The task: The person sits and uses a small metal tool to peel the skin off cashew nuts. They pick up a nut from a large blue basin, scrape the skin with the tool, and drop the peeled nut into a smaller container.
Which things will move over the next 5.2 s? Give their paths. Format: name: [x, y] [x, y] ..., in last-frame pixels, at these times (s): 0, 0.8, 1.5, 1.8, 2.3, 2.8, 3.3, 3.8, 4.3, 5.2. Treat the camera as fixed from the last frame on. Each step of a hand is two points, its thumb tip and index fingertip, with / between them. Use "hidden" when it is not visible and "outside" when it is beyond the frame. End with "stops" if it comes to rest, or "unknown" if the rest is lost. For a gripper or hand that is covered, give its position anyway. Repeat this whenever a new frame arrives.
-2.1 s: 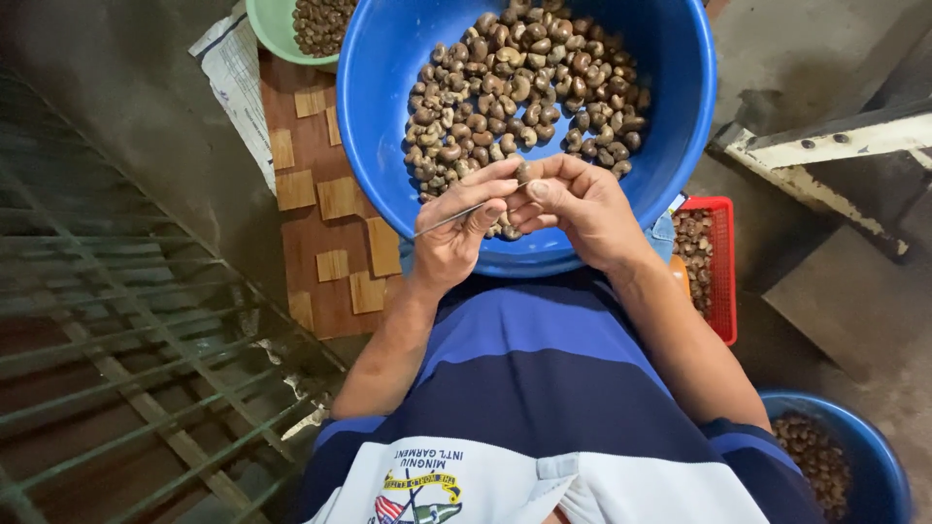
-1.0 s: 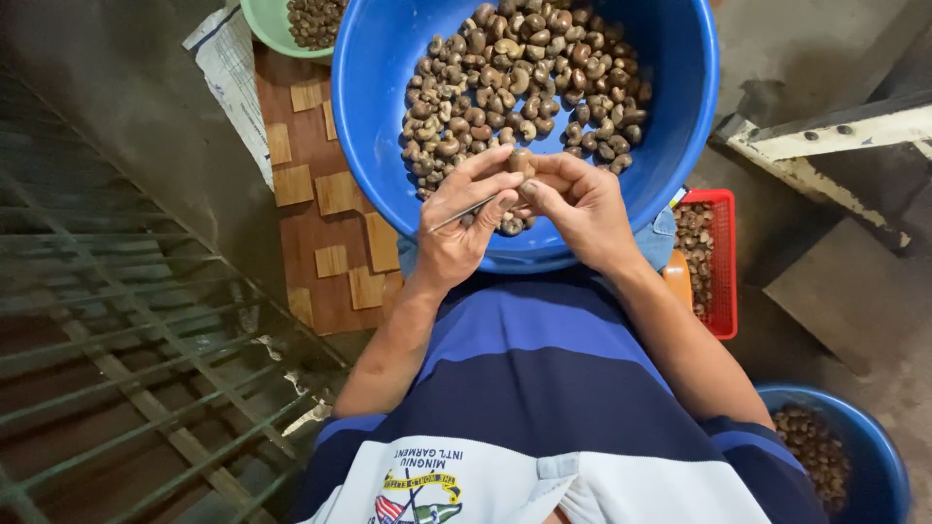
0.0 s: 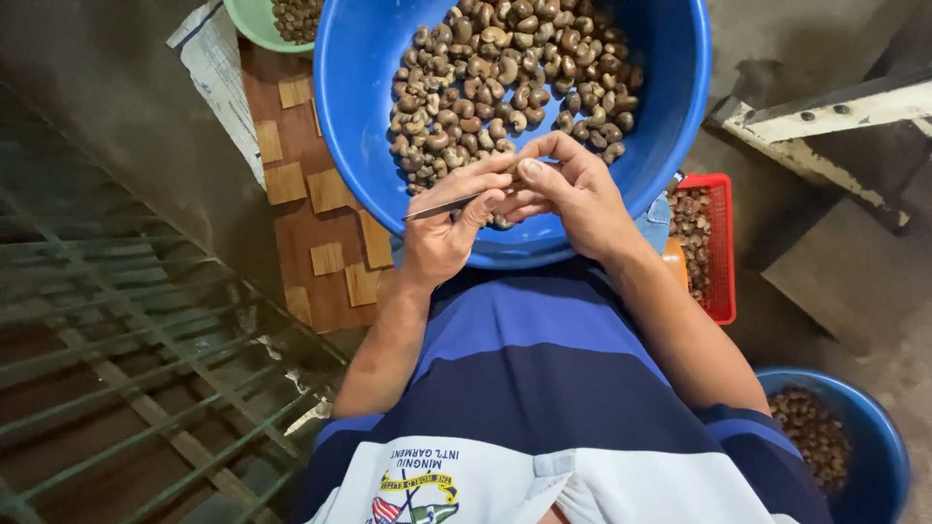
left hand: [505, 193]/[509, 177] [488, 189]/[495, 165] [477, 186]/[490, 161] [482, 192]/[494, 171] [498, 191]/[505, 170] [481, 185]/[491, 163] [490, 183]/[496, 165] [490, 178]/[496, 158] stops
right hand: [526, 164]/[518, 159] [532, 168]/[517, 148] [521, 183]/[533, 150] [523, 179]/[536, 144] [530, 169]/[530, 138] [519, 178]/[521, 146] [515, 178]/[512, 149] [511, 185]/[513, 154] stops

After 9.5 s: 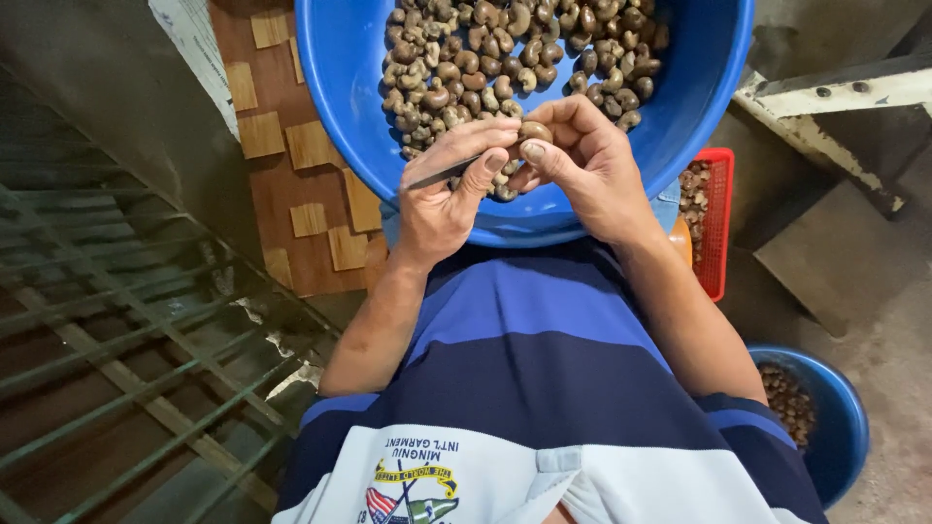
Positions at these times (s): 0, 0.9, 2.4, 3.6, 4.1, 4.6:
small metal peeling knife: [457, 169] [448, 174] [461, 186] [448, 164] [433, 166] [431, 165]
left hand: [502, 156]/[513, 137] [498, 150]/[507, 130] [511, 164]/[521, 138] [497, 148]/[511, 130] [482, 147]/[498, 122] [470, 153]/[483, 120]
right hand: [529, 148]/[529, 128] [522, 156]/[525, 123] [518, 160]/[522, 115] [721, 196]/[729, 194] [754, 90]/[759, 76] [539, 89]/[529, 70]

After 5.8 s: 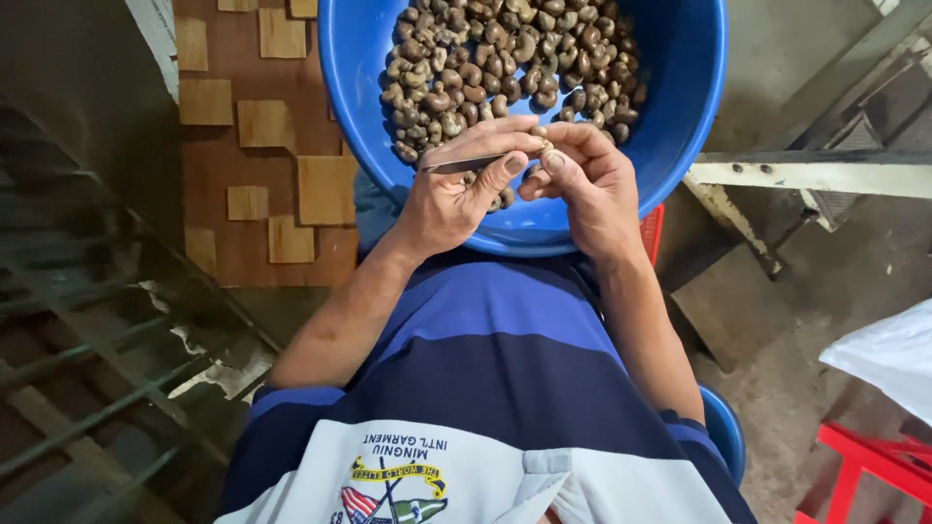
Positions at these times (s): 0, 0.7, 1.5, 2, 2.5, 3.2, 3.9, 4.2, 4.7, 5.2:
small metal peeling knife: [475, 163] [479, 167] [479, 172] [476, 172] [478, 184] [477, 186] [466, 175] [467, 176] [474, 172] [477, 177]
brown cashew nut: [543, 146] [545, 157] [539, 164] [541, 158] [544, 151] [553, 157] [552, 157] [545, 162] stops
left hand: [521, 155]/[536, 134] [524, 153]/[540, 135] [520, 159]/[537, 138] [520, 159]/[536, 141] [528, 180]/[545, 156] [523, 181]/[548, 150] [511, 175]/[537, 150] [516, 176]/[537, 151] [526, 168]/[540, 145] [529, 173]/[542, 148]
right hand: [551, 157]/[544, 135] [548, 156]/[543, 139] [543, 162]/[541, 146] [555, 160]/[545, 148] [563, 164]/[549, 153] [571, 160]/[550, 153] [571, 162]/[549, 155] [561, 169]/[546, 157] [543, 170]/[544, 150] [537, 173]/[536, 149]

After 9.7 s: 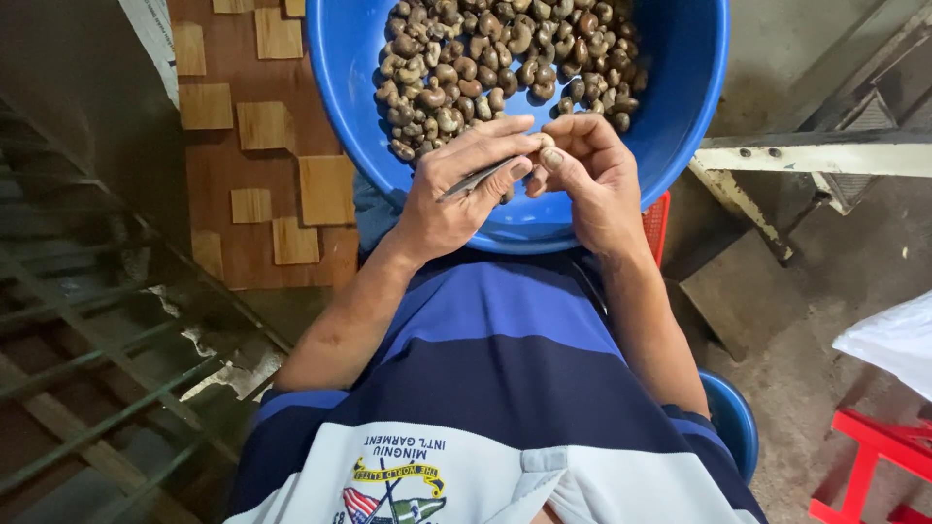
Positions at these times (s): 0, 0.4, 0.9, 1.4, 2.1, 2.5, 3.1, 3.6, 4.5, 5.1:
small metal peeling knife: [479, 176] [476, 170] [467, 168] [466, 165] [471, 171] [463, 162] [452, 156] [453, 161] [470, 191] [494, 184]
left hand: [524, 158]/[537, 139] [522, 164]/[537, 146] [521, 154]/[535, 137] [514, 150]/[529, 135] [520, 160]/[532, 145] [518, 151]/[528, 137] [505, 148]/[522, 135] [494, 159]/[509, 142] [523, 172]/[540, 148] [535, 172]/[550, 151]
right hand: [550, 152]/[548, 129] [546, 153]/[545, 124] [537, 163]/[546, 128] [532, 168]/[544, 133] [548, 157]/[557, 139] [735, 174]/[742, 176] [747, 155]/[754, 143] [548, 107]/[546, 84] [525, 162]/[539, 133] [534, 167]/[545, 137]

